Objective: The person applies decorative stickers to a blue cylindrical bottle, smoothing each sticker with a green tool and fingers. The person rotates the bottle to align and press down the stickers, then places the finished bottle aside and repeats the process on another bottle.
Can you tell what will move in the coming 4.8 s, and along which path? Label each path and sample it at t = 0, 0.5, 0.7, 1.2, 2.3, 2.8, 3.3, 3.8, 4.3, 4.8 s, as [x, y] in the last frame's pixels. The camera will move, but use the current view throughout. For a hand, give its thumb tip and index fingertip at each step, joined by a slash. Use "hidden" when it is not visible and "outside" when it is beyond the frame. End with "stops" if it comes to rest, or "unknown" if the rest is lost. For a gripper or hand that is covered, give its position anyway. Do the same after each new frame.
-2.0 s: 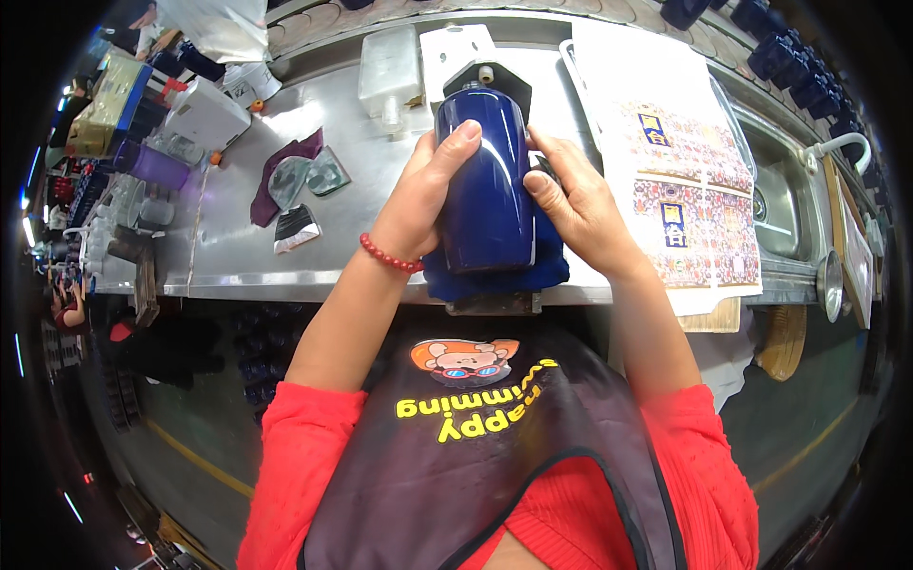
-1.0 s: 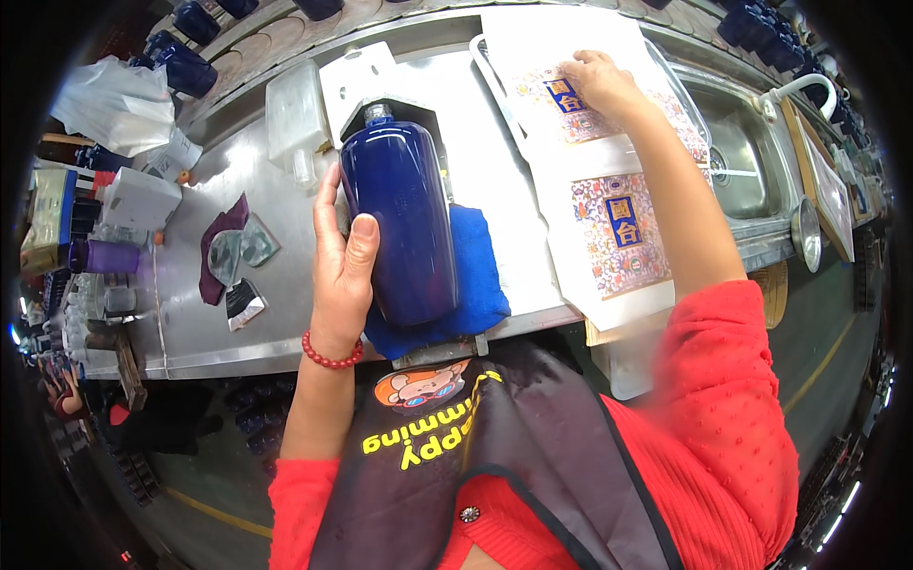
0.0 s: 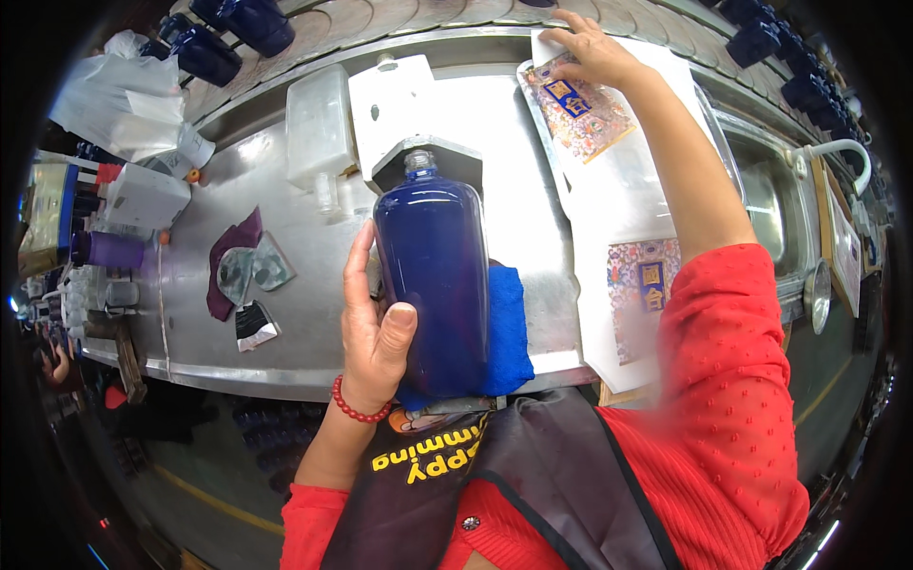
dark blue bottle: [434, 282] [440, 284] [448, 277] [449, 263] [448, 264] [448, 264] [448, 263] [447, 261] [441, 254] [441, 251]
floral sticker with gold characters: [578, 110] [573, 105] [566, 100] [602, 127] [424, 364] [422, 324] [416, 339] [416, 341] [426, 369] [428, 361]
left hand: [405, 307]/[369, 221] [411, 309]/[373, 224] [427, 338]/[375, 242] [467, 382]/[393, 293] [381, 225]/[396, 230] [370, 203]/[388, 198] [436, 328]/[395, 218] [417, 338]/[387, 215] [430, 357]/[387, 215] [427, 361]/[385, 221]
right hand: [559, 72]/[543, 35] [546, 62]/[536, 55] [542, 56]/[539, 50] [618, 51]/[626, 40] [459, 210]/[488, 195] [471, 175]/[490, 174] [469, 307]/[468, 219] [472, 311]/[477, 207] [477, 355]/[476, 220] [474, 362]/[477, 222]

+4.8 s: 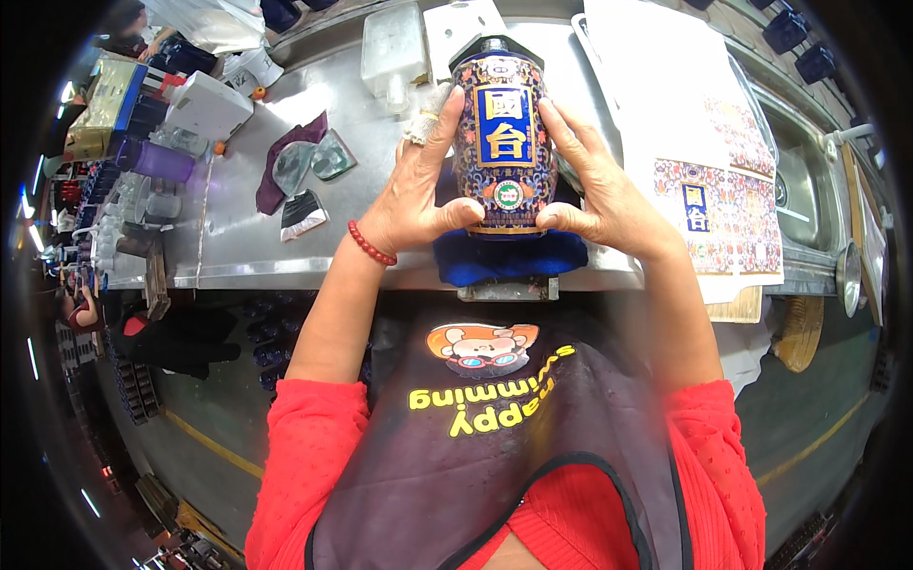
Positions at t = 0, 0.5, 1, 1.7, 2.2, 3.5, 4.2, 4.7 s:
left hand: [484, 220]/[459, 94] [485, 200]/[458, 91] unknown
right hand: [531, 232]/[540, 105] [532, 206]/[537, 96] [532, 205]/[543, 83] [544, 238]/[541, 85] [545, 242]/[542, 86] [548, 235]/[549, 88] [552, 243]/[550, 89] [550, 243]/[545, 88]

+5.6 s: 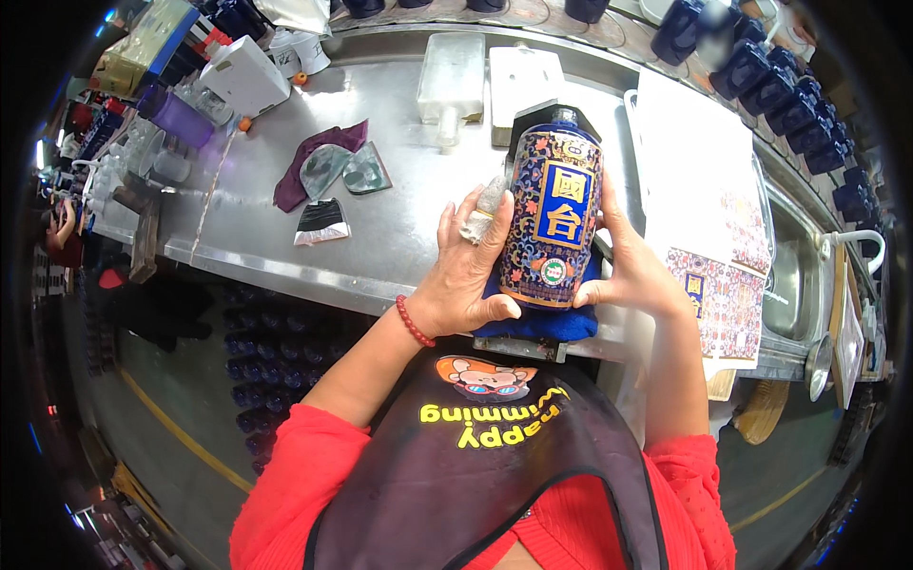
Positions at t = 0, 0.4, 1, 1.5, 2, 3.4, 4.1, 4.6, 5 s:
floral sticker with gold characters: [556, 215] [558, 217] [554, 220] [554, 219] [555, 220] [541, 199] [533, 204] [535, 211] [548, 217]
green squeegee: [603, 245] [603, 245] [603, 245] [603, 245] [572, 135] [618, 279] [584, 284] [610, 277] [604, 262]
left hand: [522, 328]/[509, 197] [551, 306]/[523, 169] [540, 220]/[512, 132] [556, 234]/[553, 141] [525, 210]/[510, 135] [527, 295]/[572, 255] [516, 287]/[563, 258] [540, 333]/[571, 326] [564, 269]/[572, 164]
right hand: [569, 312]/[597, 172] [568, 312]/[596, 175] [569, 293]/[599, 158] [569, 291]/[600, 157] [566, 166]/[581, 147] [640, 257]/[633, 247] [602, 263]/[592, 252] [626, 254]/[619, 242] [604, 270]/[607, 217]

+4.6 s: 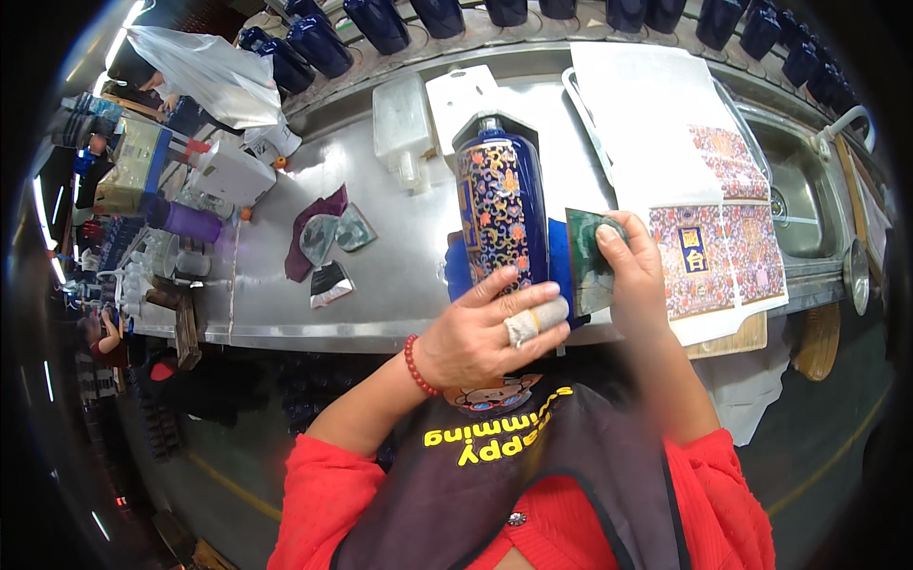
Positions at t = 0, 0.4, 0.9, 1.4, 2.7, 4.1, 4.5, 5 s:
floral sticker with gold characters: [491, 222] [496, 224] [499, 223] [492, 215] [491, 218] [504, 218] stops
green squeegee: [591, 259] [576, 247] [556, 231] hidden [543, 256] [541, 345] [551, 319] [565, 299]
left hand: [530, 332]/[557, 319] [526, 267]/[505, 168] [515, 233]/[499, 141] [547, 336]/[530, 234] [510, 305]/[484, 249] [518, 301]/[472, 213] [503, 310]/[474, 207] [514, 312]/[465, 217]
right hand: [595, 232]/[587, 223] [575, 255]/[552, 205] [557, 261]/[516, 213] [572, 273]/[537, 214] [556, 225]/[564, 218] [562, 326]/[546, 320] [573, 326]/[555, 311] [584, 309]/[568, 293]

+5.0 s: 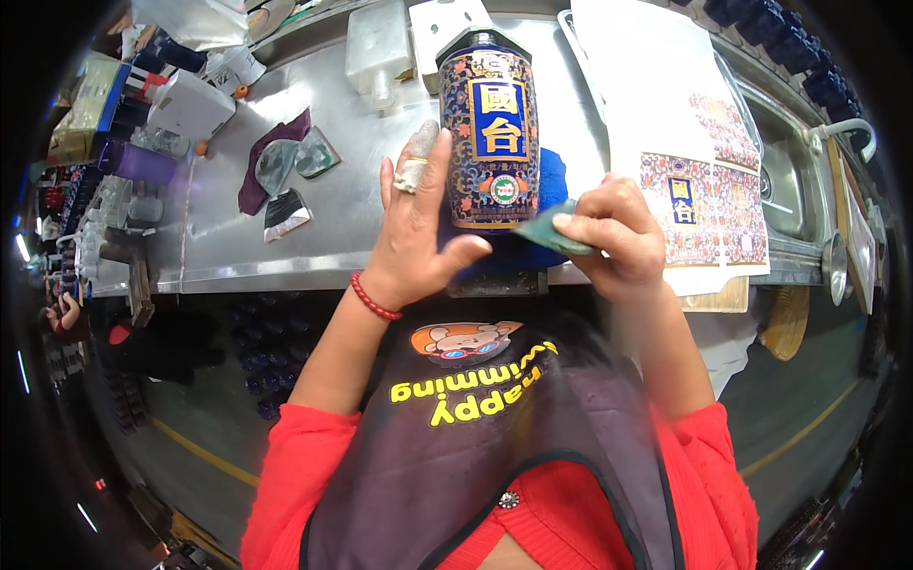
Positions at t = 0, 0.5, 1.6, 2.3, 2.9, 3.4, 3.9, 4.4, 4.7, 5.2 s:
green squeegee: [553, 231] [504, 240] [573, 201] [577, 201] [581, 205] [574, 202] [573, 204] [565, 204] [580, 188] [557, 84]
left hand: [494, 242]/[446, 133] [493, 243]/[440, 159] [470, 243]/[454, 198] [468, 224]/[452, 204] [468, 216]/[442, 179] [526, 266]/[444, 149] [542, 180]/[472, 73] [507, 136]/[447, 70] [533, 216]/[444, 79] [514, 256]/[447, 138]
right hand: [571, 245]/[559, 223] [526, 255]/[511, 233] [560, 201]/[573, 192] [565, 201]/[578, 192] [569, 199]/[582, 193] [567, 189]/[578, 182] [566, 190]/[574, 185] [559, 191]/[566, 185] [580, 166]/[588, 162] [550, 51]/[546, 58]

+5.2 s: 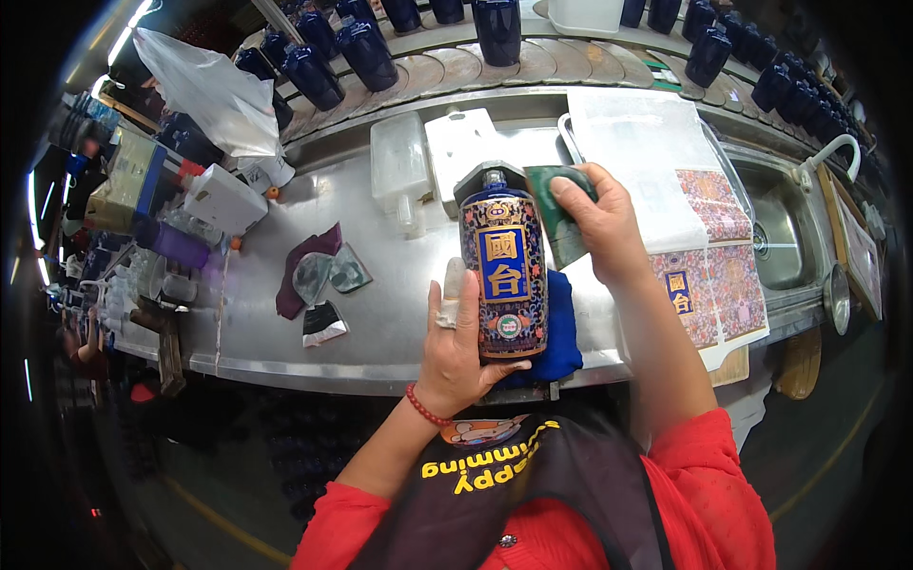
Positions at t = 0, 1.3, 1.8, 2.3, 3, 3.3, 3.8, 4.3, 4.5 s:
green squeegee: [559, 211] [555, 233] [570, 237] [593, 250] [541, 255] [564, 236] [523, 332] [504, 234] [568, 288]
left hand: [529, 367]/[468, 272] [477, 276]/[457, 206] [470, 270]/[448, 204] [546, 266]/[549, 204] [519, 369]/[459, 283] unknown
right hand: [551, 180]/[549, 184] [554, 204]/[545, 206] [573, 211]/[568, 211] [599, 227]/[593, 225] [551, 275]/[546, 256] [547, 277]/[541, 256] [518, 318]/[509, 308] [516, 255]/[514, 238] [552, 317]/[545, 294]

